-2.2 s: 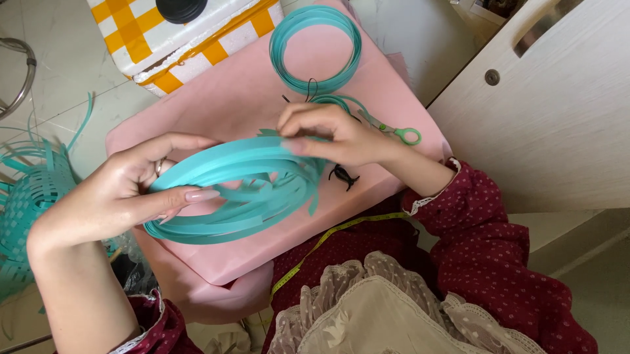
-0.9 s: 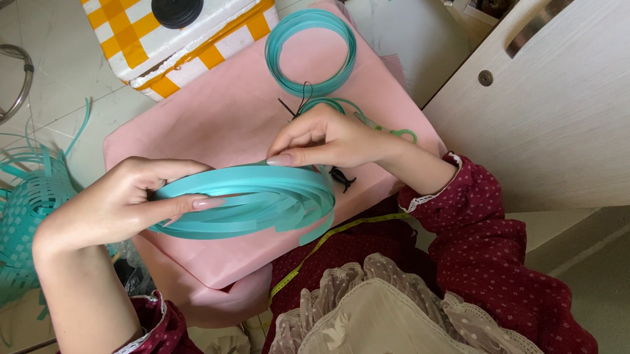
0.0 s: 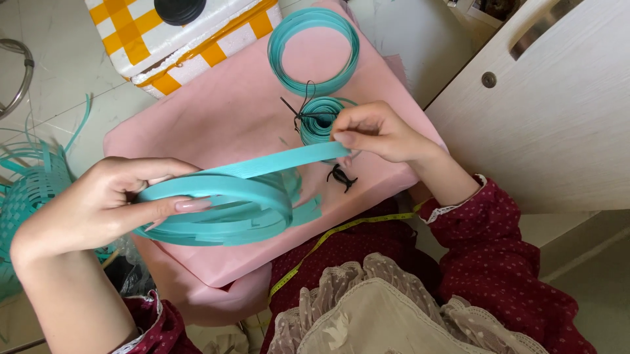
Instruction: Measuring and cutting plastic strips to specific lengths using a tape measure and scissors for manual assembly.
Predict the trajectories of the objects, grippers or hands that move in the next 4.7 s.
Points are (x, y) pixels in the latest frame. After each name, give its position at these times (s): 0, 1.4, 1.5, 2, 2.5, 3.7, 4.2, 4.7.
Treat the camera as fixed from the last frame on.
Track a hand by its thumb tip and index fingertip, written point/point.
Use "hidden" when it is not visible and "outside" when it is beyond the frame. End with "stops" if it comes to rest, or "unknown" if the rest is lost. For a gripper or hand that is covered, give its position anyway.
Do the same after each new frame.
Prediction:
bundle of teal plastic strips: (222, 202) (244, 190) (243, 175) (243, 108) (249, 66) (49, 117) outside outside
left hand: (184, 203)/(213, 188) (204, 187)/(214, 175) (178, 189)/(168, 193) (120, 198)/(122, 212) (130, 142)/(135, 150) outside/(24, 171) outside outside
right hand: (337, 139)/(337, 147) (256, 148)/(239, 141) (273, 129)/(263, 120) (334, 65)/(365, 79) (334, 23)/(387, 38) (151, 142)/(149, 125) unknown

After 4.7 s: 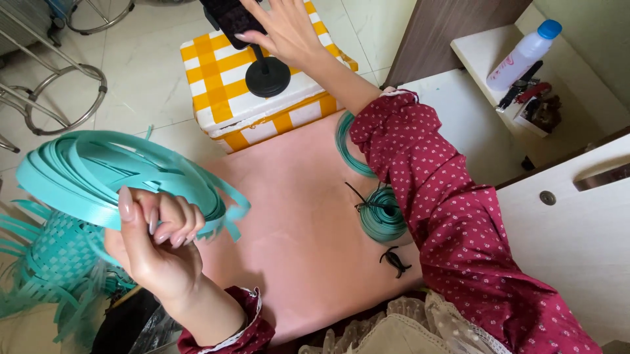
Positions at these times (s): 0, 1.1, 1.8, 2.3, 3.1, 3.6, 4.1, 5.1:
bundle of teal plastic strips: (120, 180) (99, 169) (106, 169) (114, 169) (109, 169) (105, 170) stops
left hand: (128, 200)/(153, 233) (104, 189)/(132, 222) (111, 189)/(139, 223) (118, 189)/(146, 222) (114, 187)/(141, 225) (109, 192)/(138, 224) stops
right hand: (239, 34)/outside (250, 41)/outside (239, 24)/outside unknown

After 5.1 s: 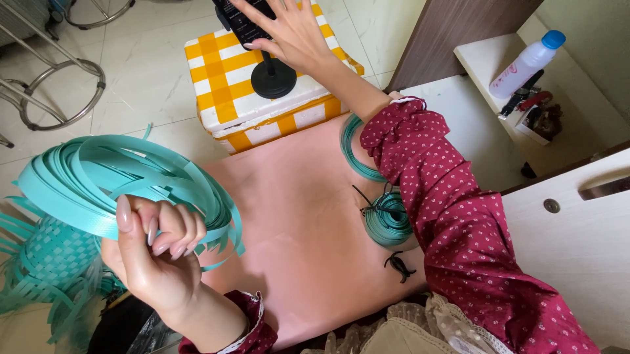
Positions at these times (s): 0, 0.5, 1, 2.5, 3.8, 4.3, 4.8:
bundle of teal plastic strips: (124, 185) (124, 185) (126, 184) (127, 182) (242, 149) (258, 141) (261, 140)
left hand: (126, 207)/(153, 244) (128, 207)/(152, 242) (129, 206)/(155, 242) (132, 205)/(158, 236) (299, 163)/(298, 161) (315, 156)/(311, 166) (318, 156)/(314, 166)

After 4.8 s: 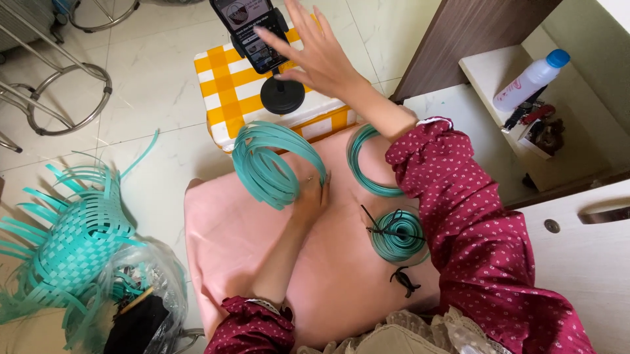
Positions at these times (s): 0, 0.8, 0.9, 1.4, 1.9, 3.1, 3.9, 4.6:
right hand: (273, 75)/(259, 31) (271, 76)/(250, 32) (272, 73)/(252, 31) (261, 66)/(249, 23) (263, 63)/(257, 19) (266, 51)/(269, 4) (262, 52)/(263, 5) (252, 62)/(244, 20)

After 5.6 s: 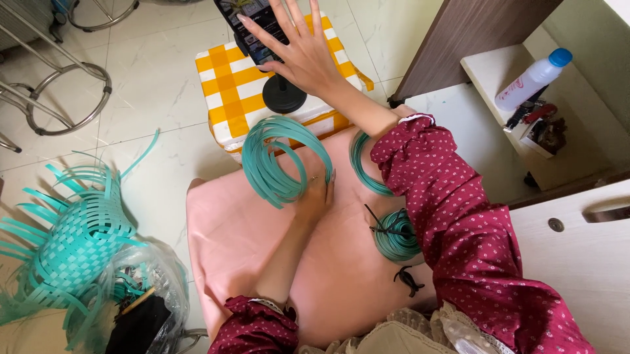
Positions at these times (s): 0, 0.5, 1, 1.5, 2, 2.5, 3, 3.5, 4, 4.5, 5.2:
right hand: (252, 64)/(245, 22) (248, 63)/(240, 23) (247, 66)/(239, 24) (243, 69)/(234, 26) (243, 70)/(233, 27) (255, 63)/(252, 14) (259, 48)/(261, 4) (256, 55)/(253, 5) (263, 50)/(271, 5) (267, 50)/(276, 3) (326, 123)/(336, 81)

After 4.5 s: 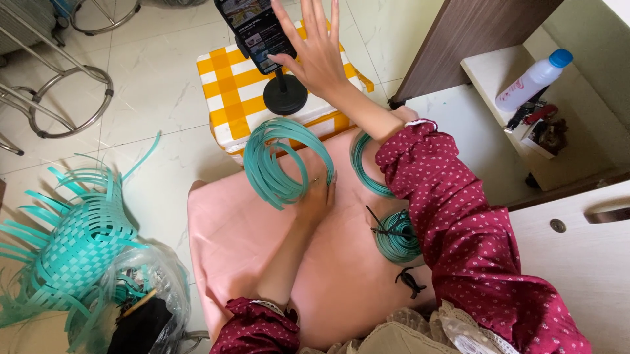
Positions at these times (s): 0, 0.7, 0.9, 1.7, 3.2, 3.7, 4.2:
bundle of teal plastic strips: (282, 162) (282, 161) (287, 155) (314, 162) (304, 159) (320, 156) (315, 165)
left hand: (333, 179)/(330, 180) (333, 177)/(330, 185) (326, 169)/(330, 181) (338, 187)/(344, 194) (322, 164)/(323, 176) (322, 164)/(333, 174) (330, 166)/(330, 176)
right hand: (267, 53)/(276, 7) (326, 125)/(336, 84) (335, 148)/(329, 143) (331, 164)/(336, 165) (339, 144)/(348, 100) (343, 136)/(352, 99) (332, 144)/(336, 115)

